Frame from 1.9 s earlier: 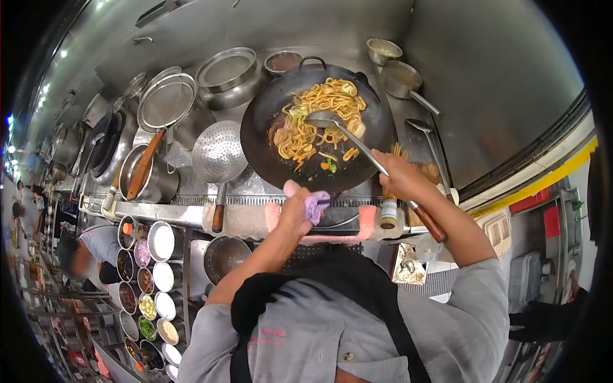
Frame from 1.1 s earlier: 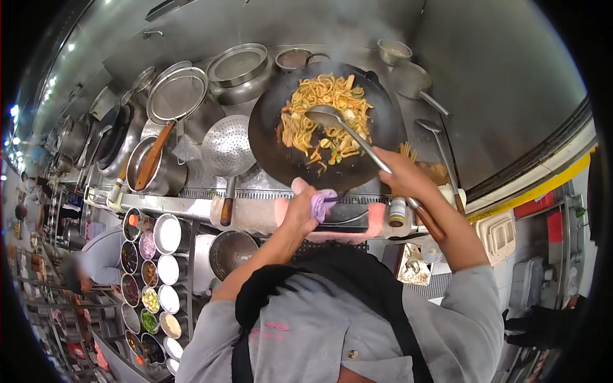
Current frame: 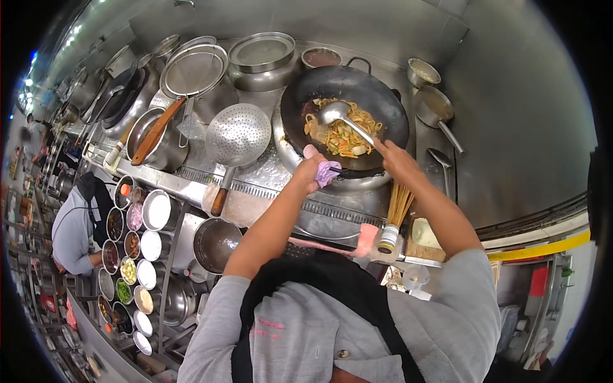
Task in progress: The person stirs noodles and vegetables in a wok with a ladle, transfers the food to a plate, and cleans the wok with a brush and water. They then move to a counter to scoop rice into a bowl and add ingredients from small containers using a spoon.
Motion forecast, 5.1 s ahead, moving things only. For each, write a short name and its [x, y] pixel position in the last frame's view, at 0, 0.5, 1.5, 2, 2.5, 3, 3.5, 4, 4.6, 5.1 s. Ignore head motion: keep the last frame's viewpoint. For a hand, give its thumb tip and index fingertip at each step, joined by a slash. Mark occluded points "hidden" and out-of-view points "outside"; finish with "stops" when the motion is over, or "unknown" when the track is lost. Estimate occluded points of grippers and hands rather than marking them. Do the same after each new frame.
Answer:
black wok: [345, 121] [347, 121] [338, 138] [340, 126] [341, 126] [340, 143] [337, 147] [347, 132] [345, 128] [347, 126]
steel ladle with wooden handle: [372, 141] [399, 162] [379, 175] [363, 172] [365, 167] [374, 180] [392, 213] [378, 188] [357, 185] [358, 163]
purple cloth: [325, 169] [325, 167] [313, 208] [319, 178] [319, 173] [311, 222] [312, 195] [321, 179] stops
left hand: [325, 157]/[328, 162] [327, 150]/[331, 156] [313, 187]/[323, 194] [319, 161]/[326, 168] [321, 159]/[328, 166] [312, 206]/[318, 208] [313, 181]/[322, 185] [322, 165]/[330, 171] stops
right hand: [390, 159]/[378, 139] [408, 193]/[406, 169] [386, 192]/[384, 165] [368, 194]/[364, 166] [368, 190]/[365, 163] [379, 196]/[376, 171] [401, 234]/[396, 205] [378, 200]/[375, 179] [365, 206]/[362, 178] [360, 176]/[354, 150]

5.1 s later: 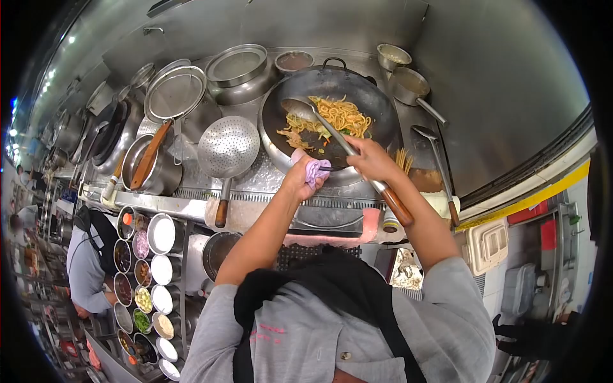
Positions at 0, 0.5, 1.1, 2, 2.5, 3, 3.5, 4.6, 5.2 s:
black wok: [329, 117] [332, 116] [325, 129] [337, 126] [333, 144] [344, 144] [347, 143] [343, 202] [297, 198]
steel ladle with wooden handle: [347, 147] [369, 151] [376, 167] [368, 191] [363, 206] [372, 205] [375, 202] [317, 298] [172, 244]
purple cloth: [314, 170] [316, 165] [314, 177] [304, 200] [302, 215] [308, 221] [307, 216] [239, 210] [246, 131]
left hand: [311, 154]/[322, 160] [314, 152]/[322, 156] [313, 163]/[325, 169] [306, 199]/[302, 183] [304, 204]/[306, 205] [313, 204]/[315, 207] [310, 202]/[319, 207] [247, 203]/[249, 216] [256, 131]/[253, 137]
right hand: [350, 159]/[341, 136] [375, 170]/[370, 153] [387, 182]/[379, 163] [367, 194]/[363, 188] [385, 216]/[370, 218] [363, 242]/[360, 243] [401, 230]/[391, 233] [283, 312]/[299, 301] [157, 232]/[173, 238]

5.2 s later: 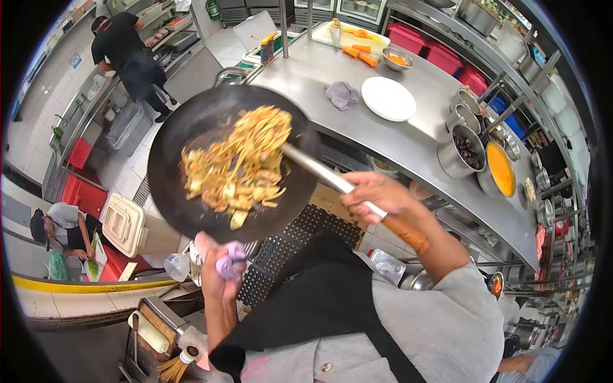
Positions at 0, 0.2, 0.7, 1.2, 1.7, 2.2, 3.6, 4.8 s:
black wok: [234, 163] [277, 118] [318, 52] [327, 39] [327, 34] [323, 32] [315, 34] [315, 33]
steel ladle with wooden handle: [334, 180] [379, 137] [428, 95] [422, 104] [400, 60] [366, 55] [394, 69] [392, 77]
purple cloth: [228, 259] [255, 198] [296, 102] [298, 77] [298, 68] [291, 68] [285, 73] [286, 71]
left hand: [220, 247]/[227, 246] [252, 185]/[256, 186] [295, 92]/[295, 93] [298, 68]/[299, 69] [299, 59]/[298, 61] [291, 58]/[292, 62] [285, 63]/[285, 65] [286, 62]/[286, 63]
right hand: [348, 201]/[336, 192] [397, 160]/[390, 155] [437, 113]/[433, 111] [430, 129]/[431, 113] [423, 93]/[416, 72] [395, 80]/[382, 60] [422, 96]/[408, 75] [425, 105]/[410, 84]

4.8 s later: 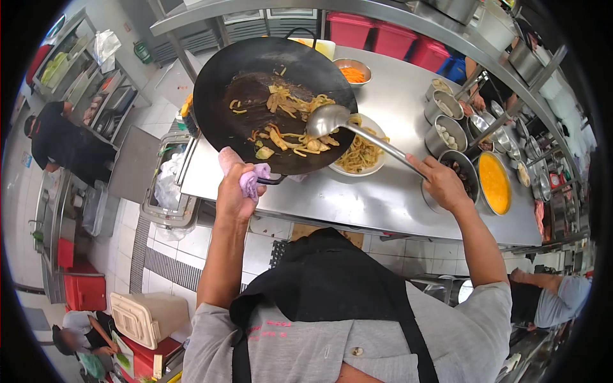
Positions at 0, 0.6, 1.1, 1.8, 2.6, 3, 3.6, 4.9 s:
steel ladle with wooden handle: [385, 146] [401, 150] [397, 144] [406, 154] [402, 159] [342, 160] [395, 139] [390, 128]
purple cloth: [251, 178] [256, 171] [252, 170] [256, 165] [252, 165] [251, 166] stops
left hand: [246, 164]/[247, 165] [252, 157]/[253, 157] [248, 157]/[249, 157] [251, 152]/[252, 151] [247, 149]/[246, 149] [246, 152]/[248, 151] [244, 152]/[244, 152] [242, 154]/[243, 154]
right hand: [429, 180]/[410, 155] [443, 182]/[423, 156] [435, 187]/[420, 154] [448, 185]/[430, 164] [443, 200]/[427, 174] [395, 195]/[371, 172] [430, 186]/[419, 155] [431, 171]/[413, 137]

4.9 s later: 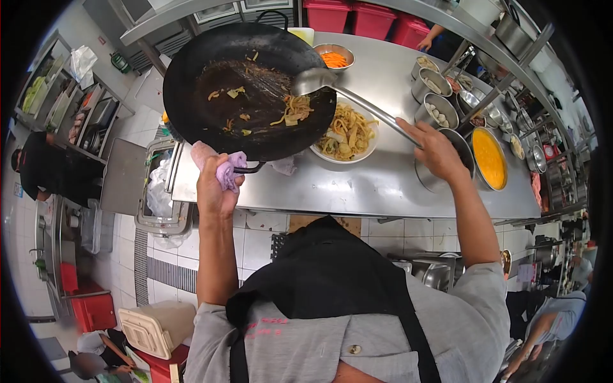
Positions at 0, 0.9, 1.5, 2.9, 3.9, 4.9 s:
black wok: [250, 93] [250, 92] [249, 98] [181, 292] [198, 236] outside
steel ladle with wooden handle: [375, 111] [411, 128] [419, 130] [314, 220] [451, 179] [200, 342]
purple cloth: [228, 169] [237, 163] [225, 169] [215, 371] [213, 336] outside
left hand: [221, 156]/[223, 156] [230, 152]/[232, 150] [219, 154]/[220, 155] [201, 366]/[203, 365] [196, 332]/[197, 332] outside
right hand: [423, 152]/[401, 119] [452, 170]/[435, 139] [462, 171]/[447, 143] [364, 257]/[352, 232] [508, 215]/[497, 192] [229, 339]/[217, 335]

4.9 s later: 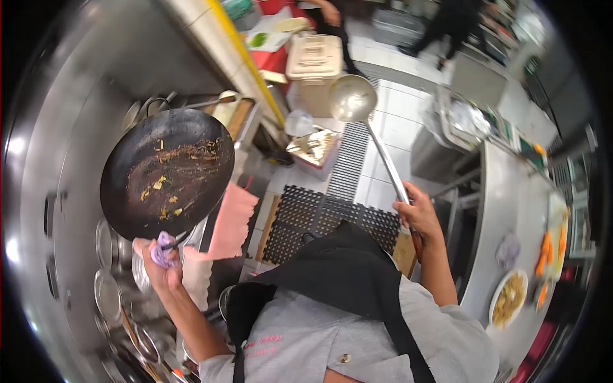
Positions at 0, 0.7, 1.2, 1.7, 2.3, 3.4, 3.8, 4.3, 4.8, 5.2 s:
black wok: [168, 174] [151, 194] [147, 179] [144, 166] [147, 170] stops
steel ladle with wooden handle: [385, 159] [316, 98] [257, 100] [237, 111] [162, 95] [103, 169] [85, 195] [87, 206] [119, 129] [108, 129]
purple cloth: [162, 250] [165, 242] [170, 213] [167, 185] [165, 219] [184, 252] stops
left hand: [150, 240]/[155, 239] [153, 238]/[154, 237] [160, 210]/[163, 208] [156, 184]/[160, 180] [151, 223]/[156, 215] [184, 248]/[177, 254] stops
right hand: [396, 206]/[394, 187] [346, 130]/[336, 116] [289, 122]/[277, 112] [271, 133]/[260, 122] [191, 99]/[181, 92] [111, 170]/[110, 169] [97, 193]/[96, 193] [89, 194]/[92, 195] [131, 114]/[132, 116] [132, 115]/[124, 116]

